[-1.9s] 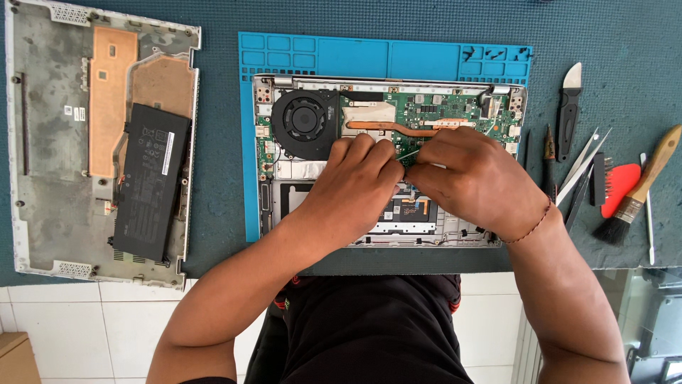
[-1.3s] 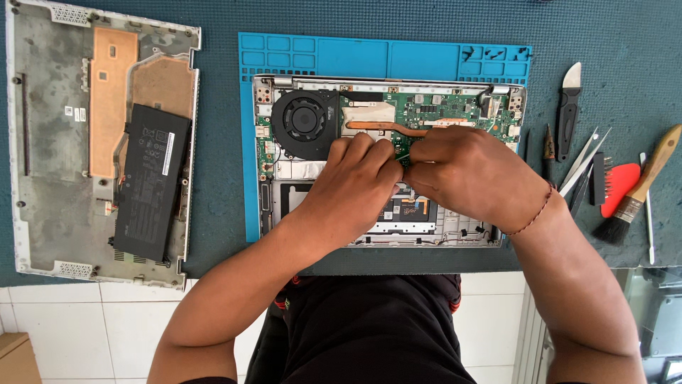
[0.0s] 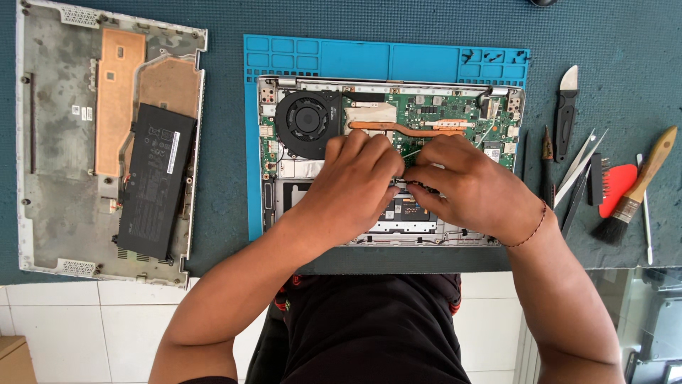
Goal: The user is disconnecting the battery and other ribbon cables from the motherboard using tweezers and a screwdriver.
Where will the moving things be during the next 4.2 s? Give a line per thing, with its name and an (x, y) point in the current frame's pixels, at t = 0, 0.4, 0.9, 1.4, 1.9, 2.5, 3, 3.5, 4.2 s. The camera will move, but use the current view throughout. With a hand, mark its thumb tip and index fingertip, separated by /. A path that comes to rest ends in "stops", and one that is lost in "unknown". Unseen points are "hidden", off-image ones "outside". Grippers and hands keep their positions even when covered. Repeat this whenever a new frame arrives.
left hand: (394, 195)/(390, 176) (393, 180)/(388, 179) (386, 178)/(389, 183) (353, 160)/(361, 165) (371, 177)/(356, 171) (371, 174)/(355, 181) (358, 183)/(341, 184) (362, 202)/(359, 183) (370, 225)/(376, 196)
right hand: (407, 186)/(411, 180) (408, 181)/(414, 183) (409, 176)/(425, 185) (428, 170)/(424, 166) (416, 178)/(420, 178) (385, 184)/(390, 188) (398, 169)/(405, 187) (392, 187)/(392, 175) (415, 213)/(415, 191)

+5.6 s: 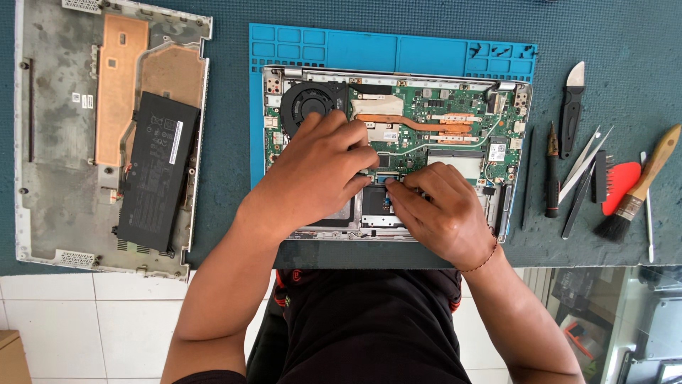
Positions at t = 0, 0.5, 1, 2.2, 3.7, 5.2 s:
left hand: (369, 181)/(364, 166) (376, 173)/(362, 177) (389, 198)/(374, 176) (406, 255)/(391, 209) (410, 251)/(383, 226) (412, 256)/(389, 227)
right hand: (391, 189)/(392, 188) (394, 188)/(388, 190) (393, 211)/(399, 189) (391, 227)/(396, 183) (395, 225)/(397, 184) (394, 233)/(399, 180)

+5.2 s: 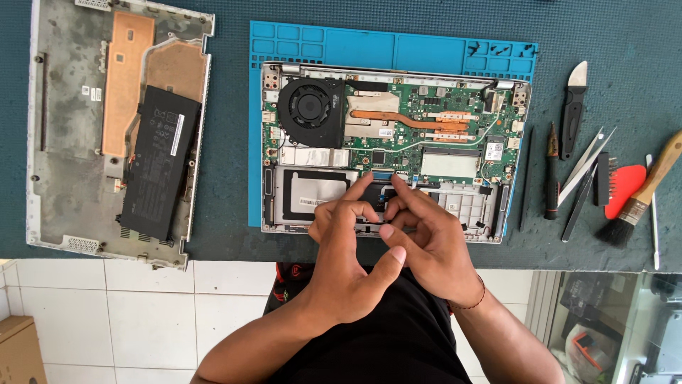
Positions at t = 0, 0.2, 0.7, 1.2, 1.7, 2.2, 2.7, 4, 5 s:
narrow white ribbon cable with blue tab: (391, 187) (391, 187) (391, 187) (391, 187) (391, 187) (391, 187) (391, 187) (417, 184) (419, 187)
left hand: (400, 251)/(379, 223) (399, 250)/(378, 224) (395, 247)/(375, 224) (392, 231)/(370, 209) (397, 222)/(382, 186) (389, 217)/(383, 190) (388, 215)/(385, 181) (418, 211)/(408, 188) (420, 212)/(408, 189)
right hand: (385, 229)/(393, 177) (388, 229)/(391, 178) (391, 226)/(392, 181) (392, 221)/(393, 181) (402, 219)/(406, 167) (397, 215)/(389, 179) (419, 204)/(405, 168) (423, 192)/(416, 175) (431, 203)/(430, 178)

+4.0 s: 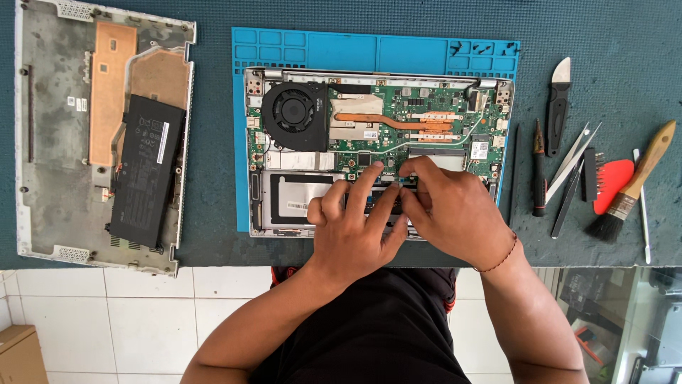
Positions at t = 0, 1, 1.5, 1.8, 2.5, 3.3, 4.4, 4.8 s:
left hand: (404, 211)/(395, 189) (406, 212)/(395, 190) (403, 211)/(394, 190) (404, 210)/(394, 190) (403, 206)/(394, 190) (401, 210)/(395, 191) (412, 222)/(396, 188) (415, 222)/(397, 187)
right hand: (410, 192)/(403, 175) (419, 202)/(417, 178) (416, 202)/(403, 179) (415, 201)/(402, 178) (410, 201)/(401, 176) (407, 204)/(412, 176) (404, 229)/(406, 186) (404, 228)/(405, 185)

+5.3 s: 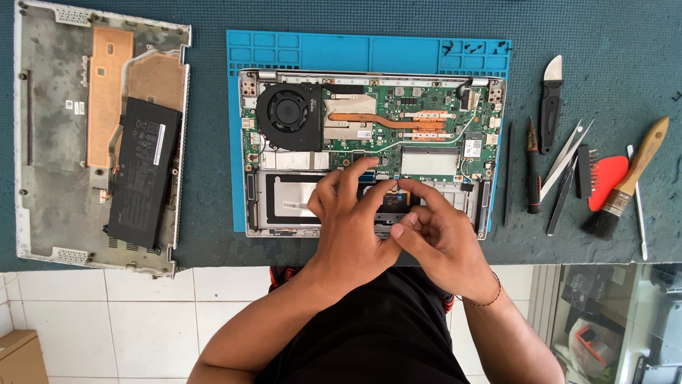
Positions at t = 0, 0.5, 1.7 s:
left hand: (410, 220)/(392, 187) (408, 222)/(394, 188) (395, 182)/(396, 183)
right hand: (397, 226)/(399, 183) (396, 225)/(400, 184) (410, 223)/(412, 194)

